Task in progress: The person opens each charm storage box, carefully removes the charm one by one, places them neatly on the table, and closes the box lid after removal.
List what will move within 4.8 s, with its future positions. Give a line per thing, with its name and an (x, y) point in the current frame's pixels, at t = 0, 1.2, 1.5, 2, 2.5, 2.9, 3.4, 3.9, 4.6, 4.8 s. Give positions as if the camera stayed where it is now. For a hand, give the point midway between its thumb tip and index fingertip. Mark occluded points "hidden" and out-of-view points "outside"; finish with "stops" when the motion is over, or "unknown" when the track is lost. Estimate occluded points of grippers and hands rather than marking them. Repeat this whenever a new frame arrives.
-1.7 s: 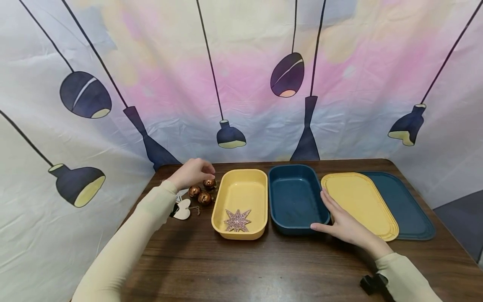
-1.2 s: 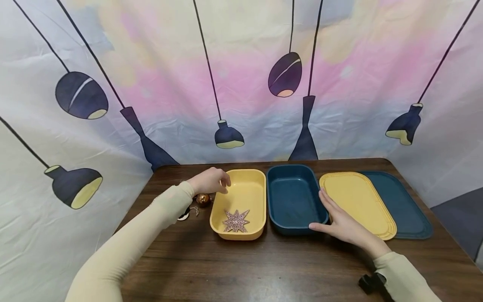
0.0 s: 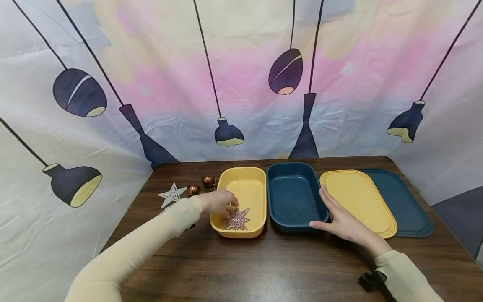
pink glitter star ornament: (238, 220) (238, 220) (238, 221) (238, 221) (237, 221) (237, 221) (239, 224) (240, 223) (242, 219) (244, 211)
left hand: (228, 214) (235, 212) (236, 212) (236, 213) (236, 212) (238, 213) (238, 212) (237, 206) (237, 195) (237, 191)

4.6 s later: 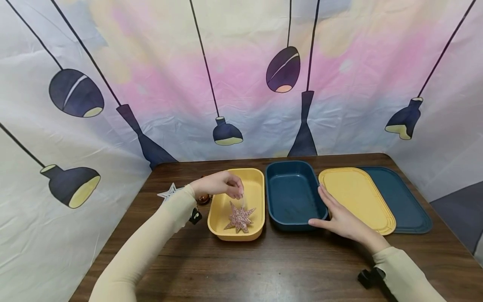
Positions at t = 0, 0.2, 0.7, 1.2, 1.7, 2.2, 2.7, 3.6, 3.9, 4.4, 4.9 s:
pink glitter star ornament: (241, 218) (243, 210) (249, 201) (239, 193) (221, 194) (197, 193) (188, 203) (184, 213) (181, 214) (179, 213) (177, 212)
left hand: (235, 194) (236, 190) (236, 177) (223, 168) (200, 166) (177, 169) (165, 180) (164, 197) (162, 198) (155, 199) (152, 198)

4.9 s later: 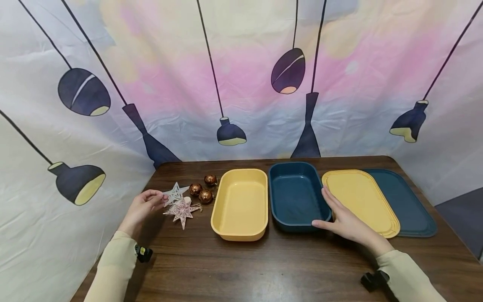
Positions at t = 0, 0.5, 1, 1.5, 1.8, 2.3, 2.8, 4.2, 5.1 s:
left hand: (157, 196) (157, 195) (157, 194) (159, 190) (172, 183) (220, 173) (275, 184) (349, 237) (350, 239)

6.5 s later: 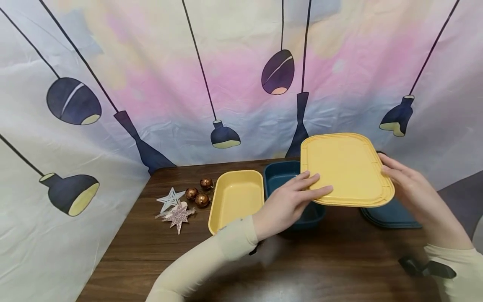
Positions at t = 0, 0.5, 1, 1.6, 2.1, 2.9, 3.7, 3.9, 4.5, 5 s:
yellow box lid: (345, 169) (307, 177) (273, 188) (250, 184) (235, 186) (230, 196) (237, 197) stops
left hand: (315, 193) (271, 191) (238, 187) (207, 168) (198, 151) (203, 159) (217, 167) (218, 168) stops
right hand: (376, 161) (334, 168) (305, 185) (277, 208) (263, 222) (253, 218) (253, 211) (253, 212) (252, 214) (252, 216)

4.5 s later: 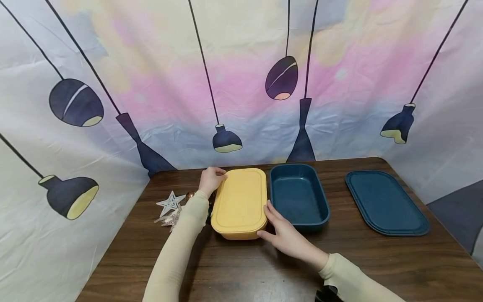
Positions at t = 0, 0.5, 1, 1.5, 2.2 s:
left hand: (221, 174) (221, 174) (221, 174) (223, 175) (246, 164)
right hand: (254, 218) (254, 221) (254, 222) (255, 221) (295, 176)

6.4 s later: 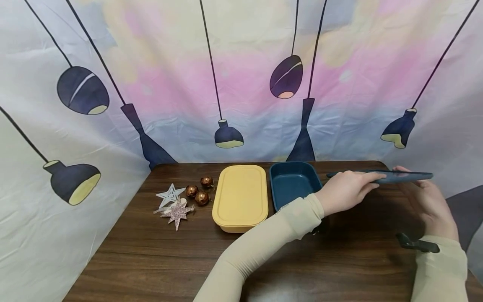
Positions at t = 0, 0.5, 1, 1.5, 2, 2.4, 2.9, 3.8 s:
dark teal box lid: (385, 177) (394, 159) (351, 155) (311, 177) (301, 181) (301, 182) (300, 184) (299, 187)
left hand: (378, 182) (370, 158) (327, 128) (284, 139) (273, 145) (271, 150) (271, 156) (272, 160)

